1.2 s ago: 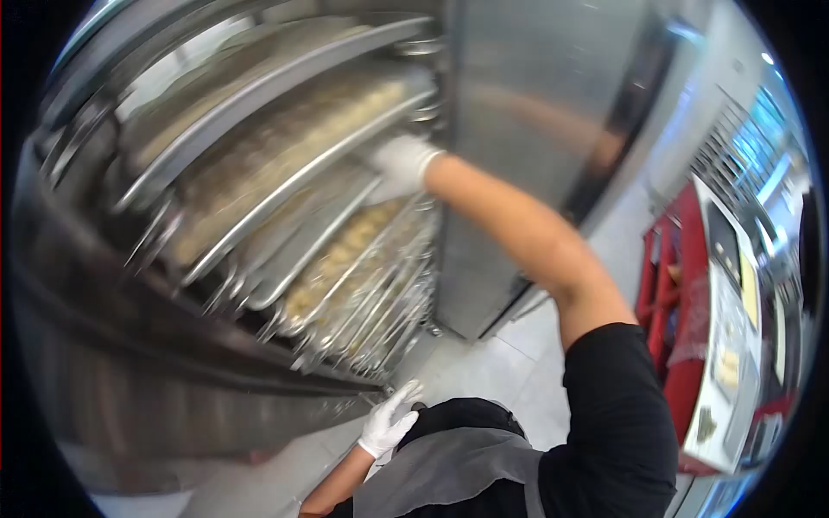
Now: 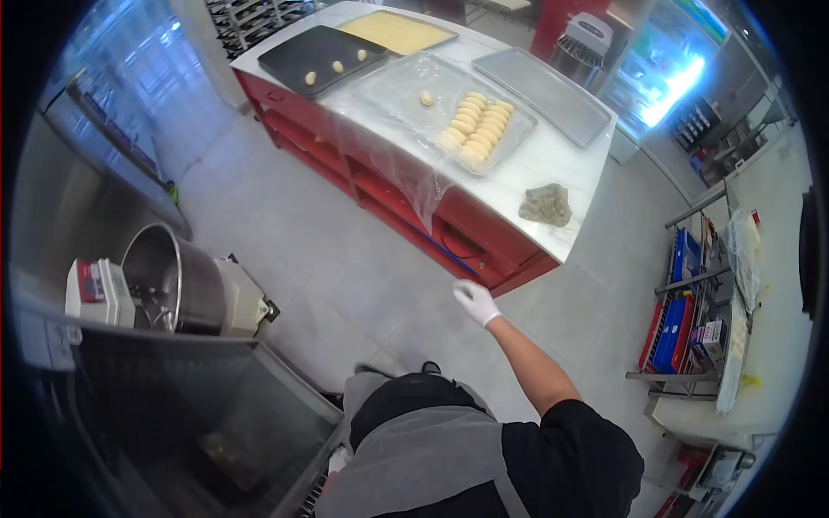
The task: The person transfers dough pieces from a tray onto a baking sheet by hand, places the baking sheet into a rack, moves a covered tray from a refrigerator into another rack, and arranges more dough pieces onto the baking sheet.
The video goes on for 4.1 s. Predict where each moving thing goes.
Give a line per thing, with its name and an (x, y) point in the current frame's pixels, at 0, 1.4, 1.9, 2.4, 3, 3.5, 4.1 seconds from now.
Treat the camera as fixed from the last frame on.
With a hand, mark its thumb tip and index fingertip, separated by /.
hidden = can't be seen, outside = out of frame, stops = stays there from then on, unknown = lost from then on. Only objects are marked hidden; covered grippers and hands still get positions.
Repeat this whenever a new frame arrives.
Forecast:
oval dough piece: hidden (473, 102) (480, 137) (471, 98) (343, 43) stops
oval dough piece: hidden hidden hidden (441, 72) (327, 53) stops
left hand: (346, 446)/(350, 449) (445, 93)/(451, 82) (469, 118)/(473, 113) (441, 68)/(446, 69) (328, 47)/(329, 47) (315, 39)/(316, 42) (289, 57)/(297, 53)
right hand: (456, 293)/(457, 286) (478, 91)/(483, 99) (469, 133)/(487, 130) (475, 88)/(472, 92) (349, 34)/(354, 38) (348, 36)/(355, 38) (332, 39)/(340, 43)

